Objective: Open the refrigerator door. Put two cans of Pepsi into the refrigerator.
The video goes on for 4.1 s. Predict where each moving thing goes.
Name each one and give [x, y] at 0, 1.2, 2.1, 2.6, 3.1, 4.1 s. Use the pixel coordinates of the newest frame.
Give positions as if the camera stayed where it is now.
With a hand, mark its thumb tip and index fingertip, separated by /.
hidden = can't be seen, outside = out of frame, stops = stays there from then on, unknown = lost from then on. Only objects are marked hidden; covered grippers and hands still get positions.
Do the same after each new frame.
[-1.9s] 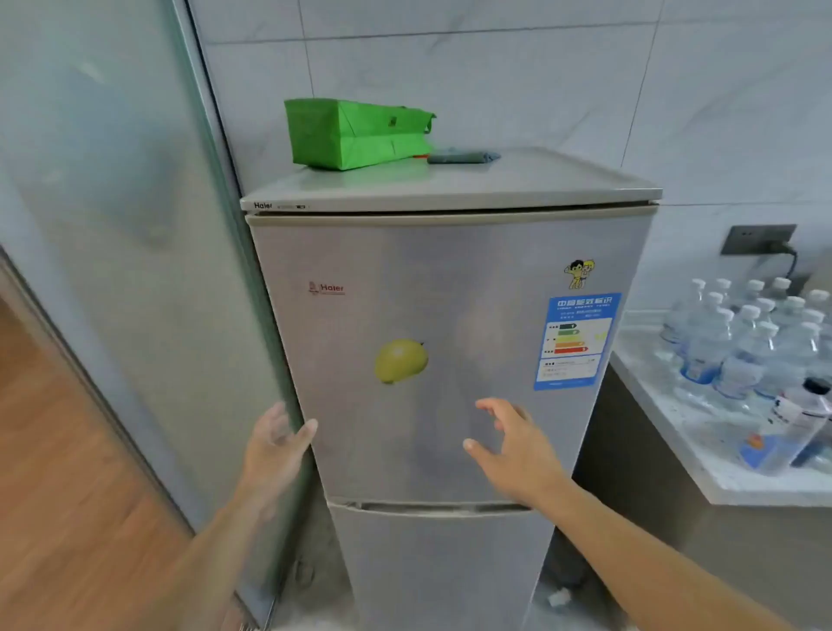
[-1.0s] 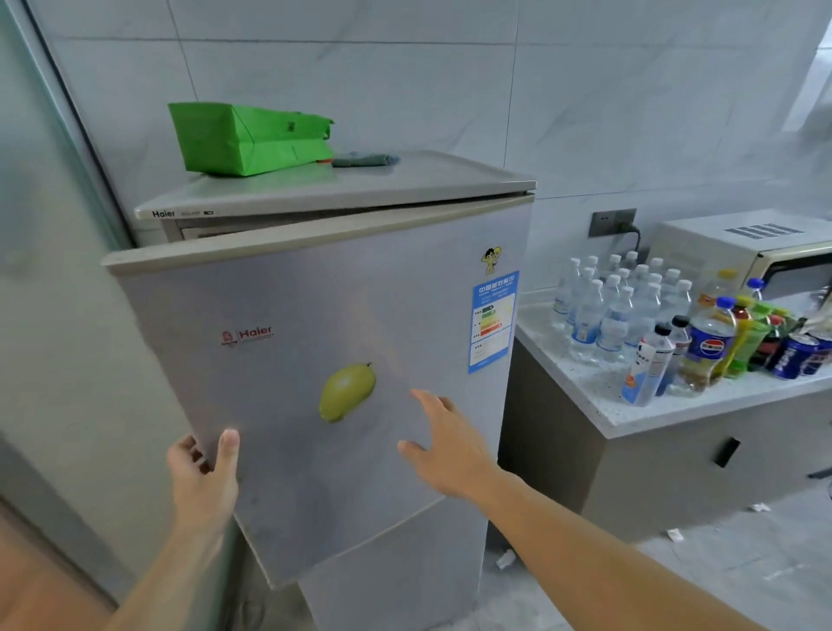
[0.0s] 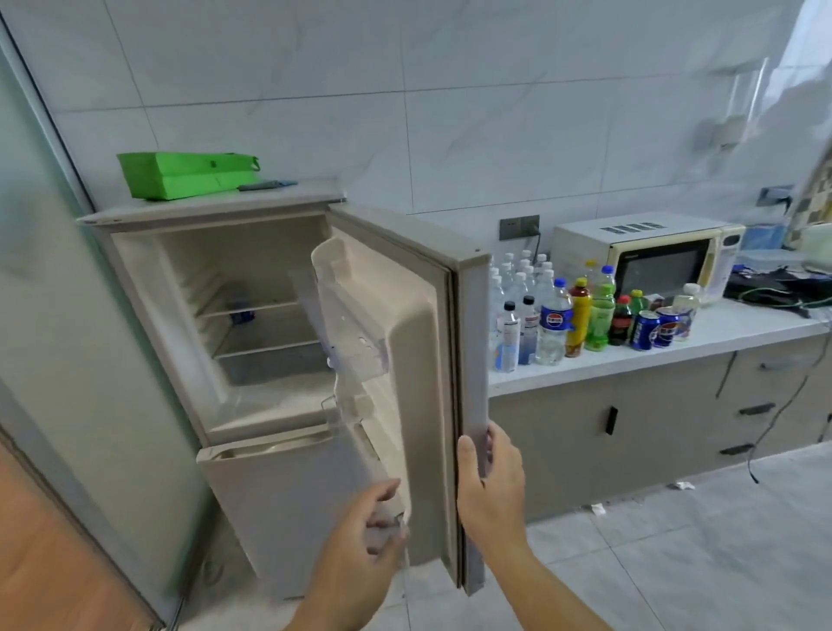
silver upper refrigerator door: [397, 377] [429, 321] [418, 331] stops
left hand: [405, 524]/[399, 484] [545, 374]/[537, 353] [576, 353]/[571, 331] [597, 331]/[592, 307] [566, 285]/[554, 277] [660, 330]/[645, 305]
right hand: [463, 438]/[477, 419] [569, 302]/[559, 307] [586, 327]/[583, 325] [594, 312]/[599, 301] [575, 284]/[571, 282] [663, 327]/[665, 308]

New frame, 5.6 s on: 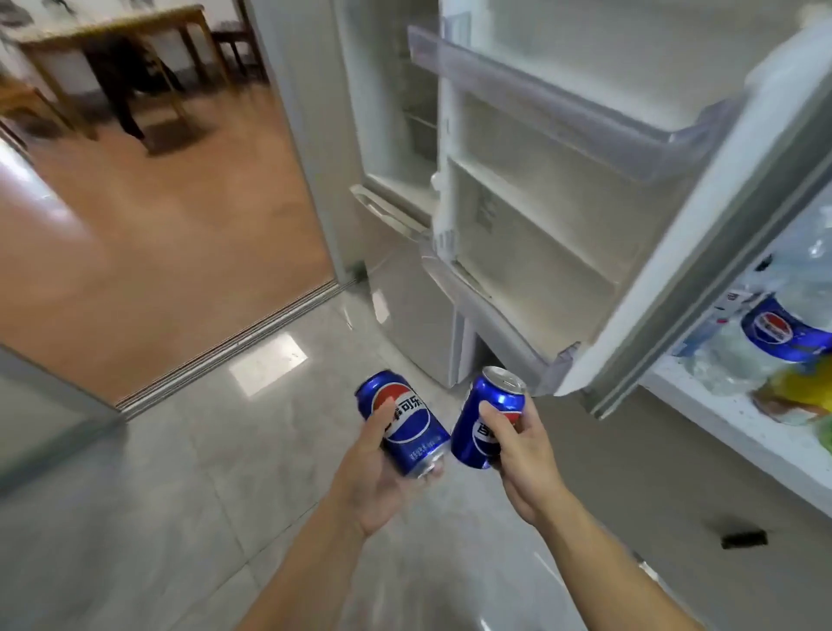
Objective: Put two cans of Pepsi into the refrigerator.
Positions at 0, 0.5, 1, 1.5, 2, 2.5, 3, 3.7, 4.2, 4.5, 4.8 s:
blue Pepsi can: [403, 423] [230, 352] [266, 212] [328, 144] [345, 105] [371, 89] [372, 84] [383, 86] [400, 83] [414, 84] [424, 80]
blue Pepsi can: [489, 418] [317, 341] [319, 199] [367, 138] [388, 94] [409, 77] [428, 73] [405, 40] [405, 40] [405, 40] hidden
left hand: [407, 405]/[420, 407] [219, 338]/[232, 331] [264, 194]/[273, 204] [334, 131]/[338, 132] [350, 106]/[350, 94] [379, 103]/[373, 80] [380, 99]/[375, 77] [393, 96]/[393, 88] [398, 91]/[401, 78] [374, 111]/[376, 98] [356, 101]/[363, 93]
right hand: [480, 409]/[488, 380] [306, 342]/[315, 331] [311, 195]/[326, 200] [365, 141]/[388, 142] [385, 101]/[410, 101] [408, 97]/[419, 81] [428, 85]/[445, 83] [409, 105]/[414, 84] [399, 111]/[413, 87] [408, 104]/[425, 85] [416, 96]/[437, 95]

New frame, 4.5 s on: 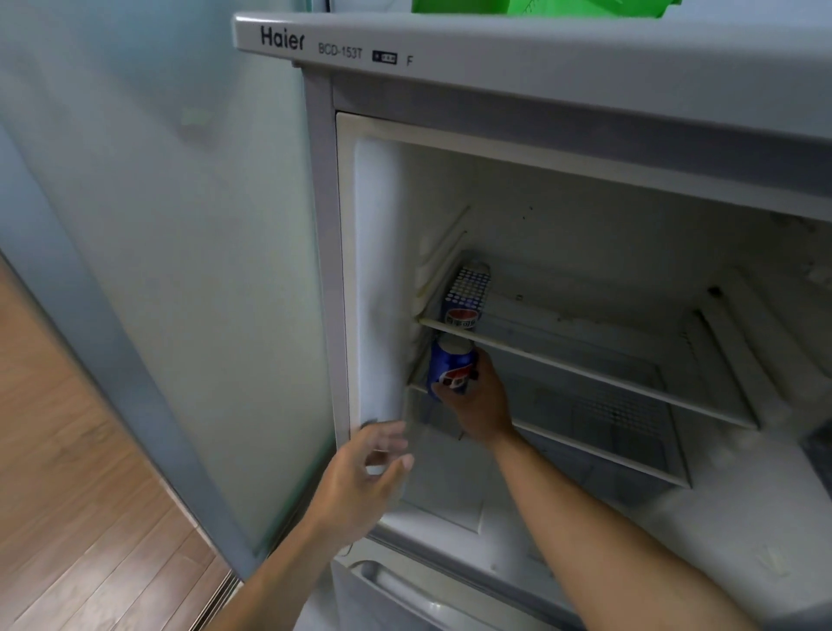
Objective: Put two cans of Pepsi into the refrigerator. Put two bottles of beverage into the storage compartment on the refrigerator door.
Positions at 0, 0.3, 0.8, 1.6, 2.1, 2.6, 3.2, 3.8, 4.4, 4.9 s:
blue Pepsi can: [452, 366] [448, 340] stops
left hand: [407, 459]/[405, 427] [388, 479]/[389, 443] [360, 569]/[368, 540] outside outside outside outside outside outside outside
right hand: [434, 391]/[457, 353] [429, 361]/[457, 348] [452, 452]/[463, 431] outside unknown

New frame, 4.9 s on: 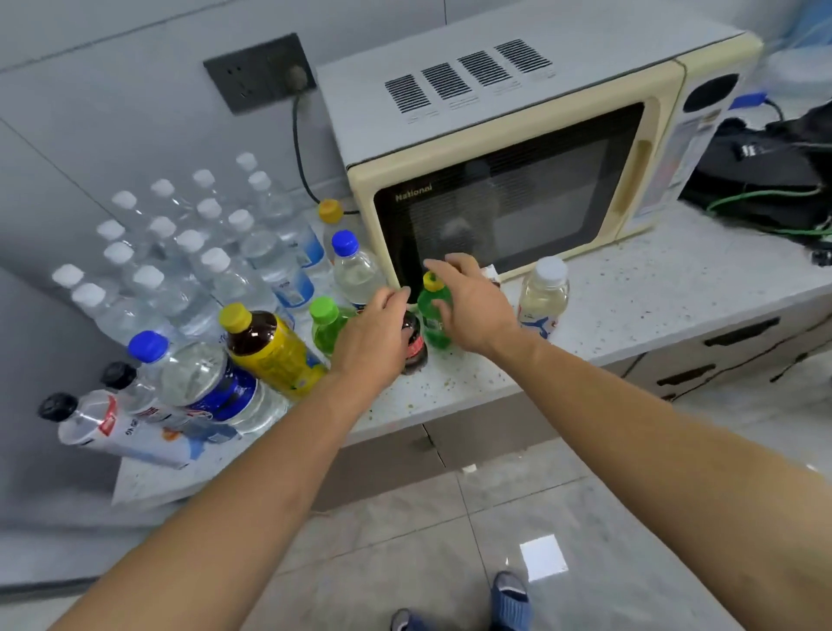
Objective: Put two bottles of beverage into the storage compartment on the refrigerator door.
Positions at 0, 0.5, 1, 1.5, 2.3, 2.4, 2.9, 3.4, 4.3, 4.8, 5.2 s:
small cola bottle with red cap: [411, 341] [407, 356] [404, 364] [395, 393] outside outside outside outside outside outside outside
small green bottle with yellow cap: [434, 311] [455, 336] [457, 340] [461, 347] outside outside outside outside outside outside outside
left hand: [407, 326]/[403, 284] [398, 342]/[400, 319] [427, 372]/[392, 329] [423, 407]/[397, 384] outside outside outside outside outside outside outside
right hand: [440, 302]/[430, 261] [456, 321]/[452, 301] [449, 361]/[461, 308] [442, 369]/[459, 331] outside outside outside outside outside outside outside

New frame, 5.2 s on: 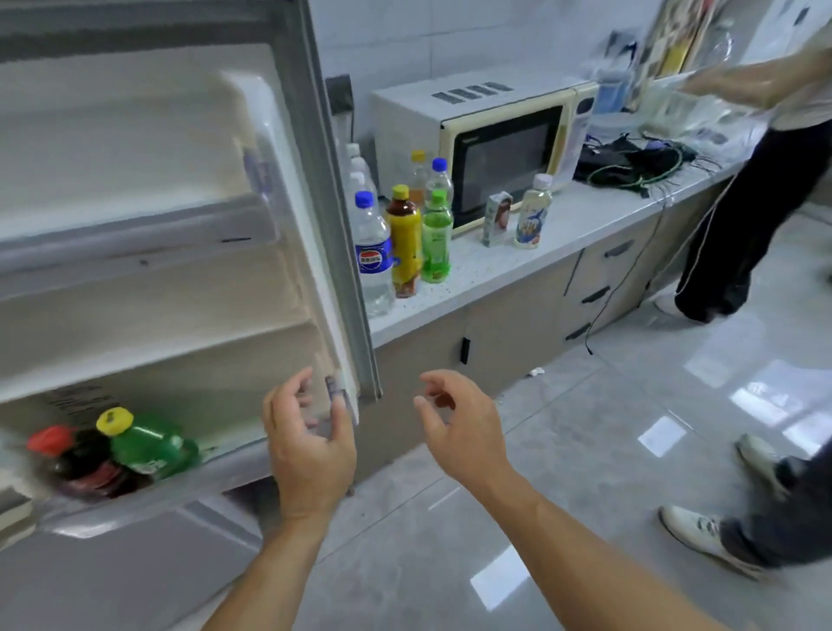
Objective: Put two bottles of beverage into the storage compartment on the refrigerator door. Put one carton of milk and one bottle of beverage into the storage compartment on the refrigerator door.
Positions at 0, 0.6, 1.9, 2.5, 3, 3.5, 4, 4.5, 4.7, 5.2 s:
white and brown milk carton: [497, 219] [497, 219] [493, 219] [489, 226] [480, 255] [460, 308] [413, 433] outside outside outside
pale drink bottle with white cap: [533, 212] [533, 212] [533, 212] [533, 208] [531, 238] [511, 297] [480, 372] [345, 543] outside outside
left hand: [335, 400]/[310, 372] [456, 498]/[438, 482] [505, 225]/[472, 215] [497, 226]/[490, 222] [478, 239]/[488, 246] [487, 286]/[468, 298] [428, 407]/[412, 408] outside outside outside
right hand: [419, 402]/[422, 384] [603, 469]/[607, 455] [529, 217]/[545, 197] [522, 216]/[534, 194] [525, 227]/[521, 230] [502, 290]/[501, 286] [475, 375]/[468, 361] [333, 577]/[327, 537] outside outside

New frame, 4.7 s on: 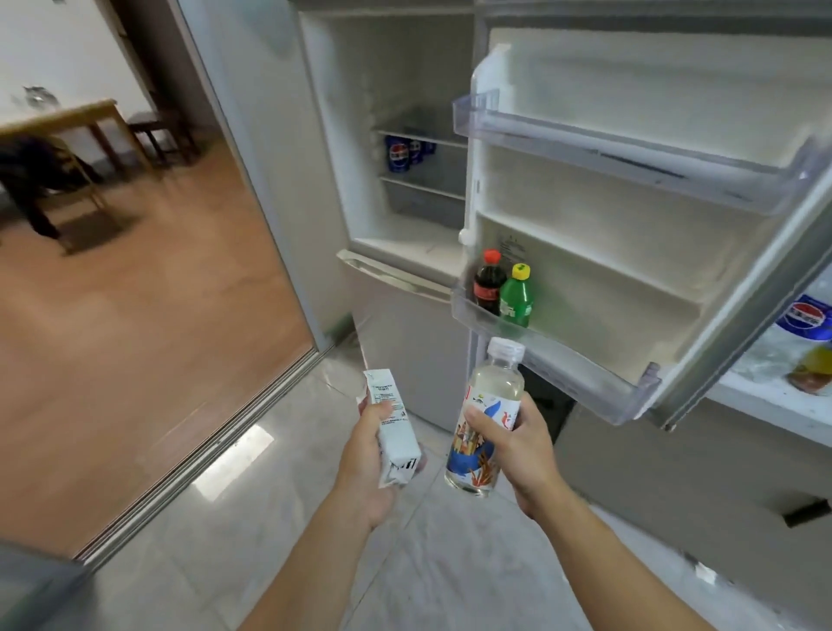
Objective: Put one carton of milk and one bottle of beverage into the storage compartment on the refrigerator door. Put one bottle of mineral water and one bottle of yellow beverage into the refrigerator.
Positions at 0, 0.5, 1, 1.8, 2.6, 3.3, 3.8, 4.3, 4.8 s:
white and brown milk carton: [391, 427] [320, 358] [427, 288] [564, 317] [543, 330] [537, 323] stops
pale drink bottle with white cap: [485, 418] [378, 357] [482, 289] [618, 324] [594, 348] stops
left hand: [399, 409]/[402, 408] [324, 350]/[318, 337] [437, 287]/[427, 262] [563, 318]/[555, 293] [540, 307]/[560, 294] [544, 375]/[550, 371] [658, 435]/[664, 433] outside outside
right hand: [466, 413]/[483, 397] [352, 359]/[371, 337] [454, 284]/[485, 269] [579, 325]/[627, 298] [576, 343]/[616, 319] [629, 419]/[646, 418] [758, 495]/[761, 489] outside outside

